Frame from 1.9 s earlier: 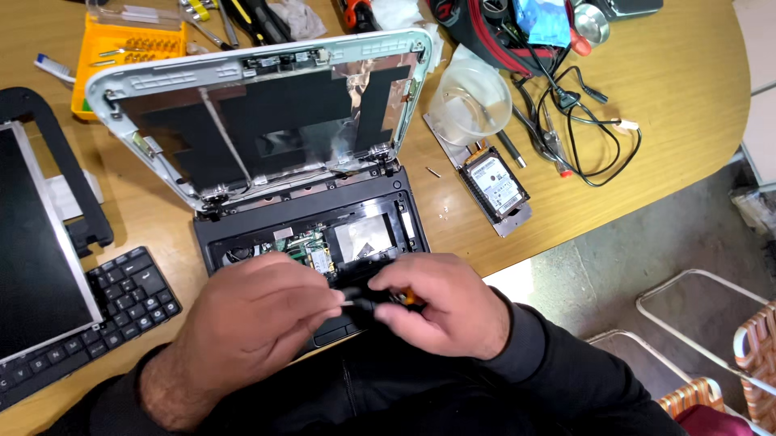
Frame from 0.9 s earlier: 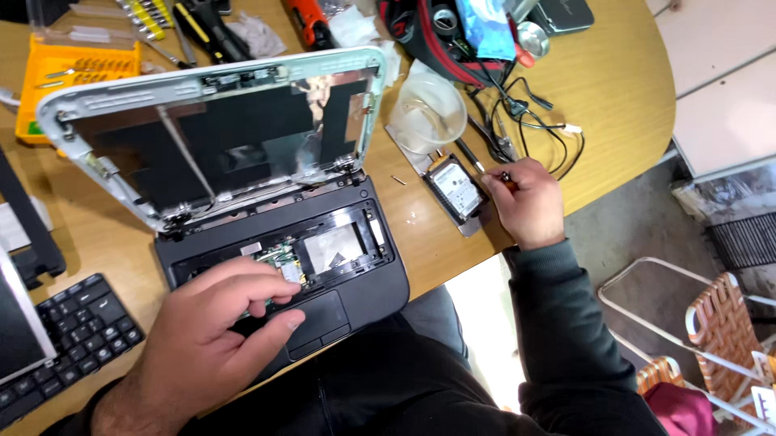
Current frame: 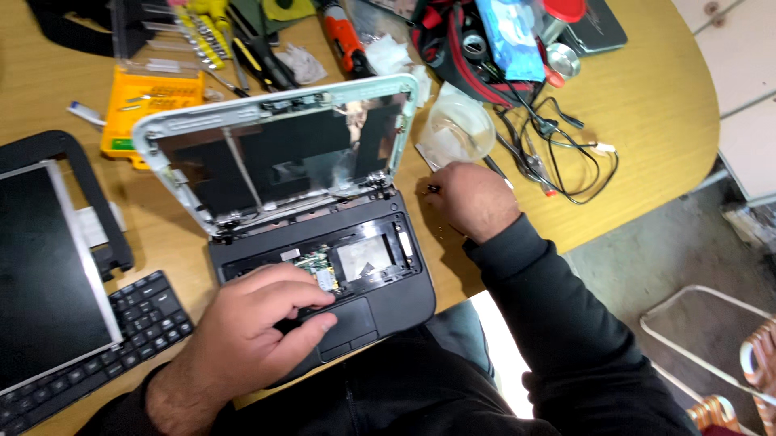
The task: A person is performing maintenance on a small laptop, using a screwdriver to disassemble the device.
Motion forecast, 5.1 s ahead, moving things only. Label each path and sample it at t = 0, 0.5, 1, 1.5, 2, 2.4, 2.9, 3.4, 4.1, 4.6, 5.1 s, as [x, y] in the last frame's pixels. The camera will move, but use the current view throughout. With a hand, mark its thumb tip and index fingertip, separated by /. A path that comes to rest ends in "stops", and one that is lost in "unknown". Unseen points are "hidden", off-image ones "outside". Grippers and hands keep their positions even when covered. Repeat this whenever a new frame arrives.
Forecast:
red and orange screwdriver: [434, 189] [410, 244] [364, 294] [353, 300] [374, 302] [382, 284] [355, 275] [351, 281] [335, 285] [334, 282] [334, 279]
left hand: [333, 316]/[330, 298] [335, 303]/[334, 275] [321, 313]/[328, 312] [315, 296]/[320, 295] [321, 291]/[320, 297] [323, 293]/[312, 282] [303, 296]/[315, 278] [306, 294]/[314, 278] [308, 295]/[311, 280] [307, 295]/[297, 300] [308, 294]/[302, 298]
right hand: [429, 196]/[424, 192] [398, 246]/[388, 243] [341, 315]/[345, 313] [349, 309]/[328, 305] [343, 311]/[360, 307] [391, 293]/[410, 252] [358, 283]/[363, 261] [357, 287]/[358, 267] [350, 288]/[340, 274] [350, 279]/[322, 281] [342, 282]/[332, 257]

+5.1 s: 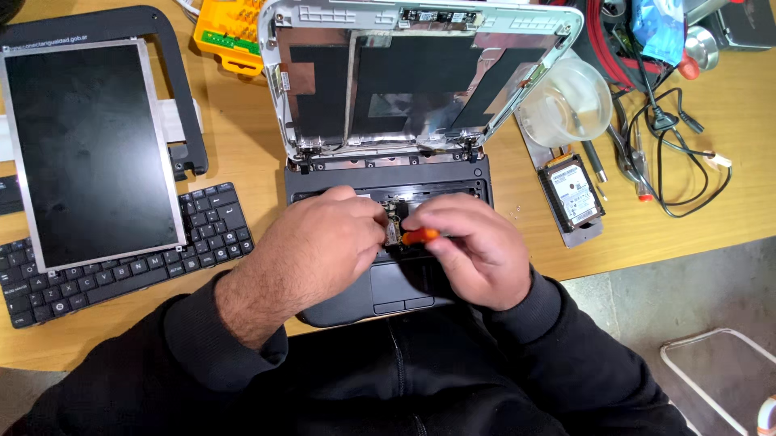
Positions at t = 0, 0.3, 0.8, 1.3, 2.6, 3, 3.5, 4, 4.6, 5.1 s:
red and orange screwdriver: [420, 236] [418, 239] [417, 240] [412, 241] [417, 235] [432, 224] [453, 224] [468, 231] hidden hidden
left hand: [373, 244]/[366, 247] [376, 241]/[370, 248] [378, 247]/[365, 248] [373, 248]/[364, 244] [382, 254]/[374, 248] [380, 253]/[376, 248] [393, 264]/[393, 231] [399, 241]/[391, 242] [412, 267]/[404, 272] [408, 264]/[406, 268]
right hand: [428, 242]/[423, 212] [418, 252]/[429, 228] [444, 241]/[426, 218] [419, 271]/[418, 233] [411, 244]/[419, 220] [428, 225]/[429, 200] [452, 223]/[467, 201] [472, 232]/[489, 214] [417, 270]/[413, 258] [412, 267]/[414, 259]

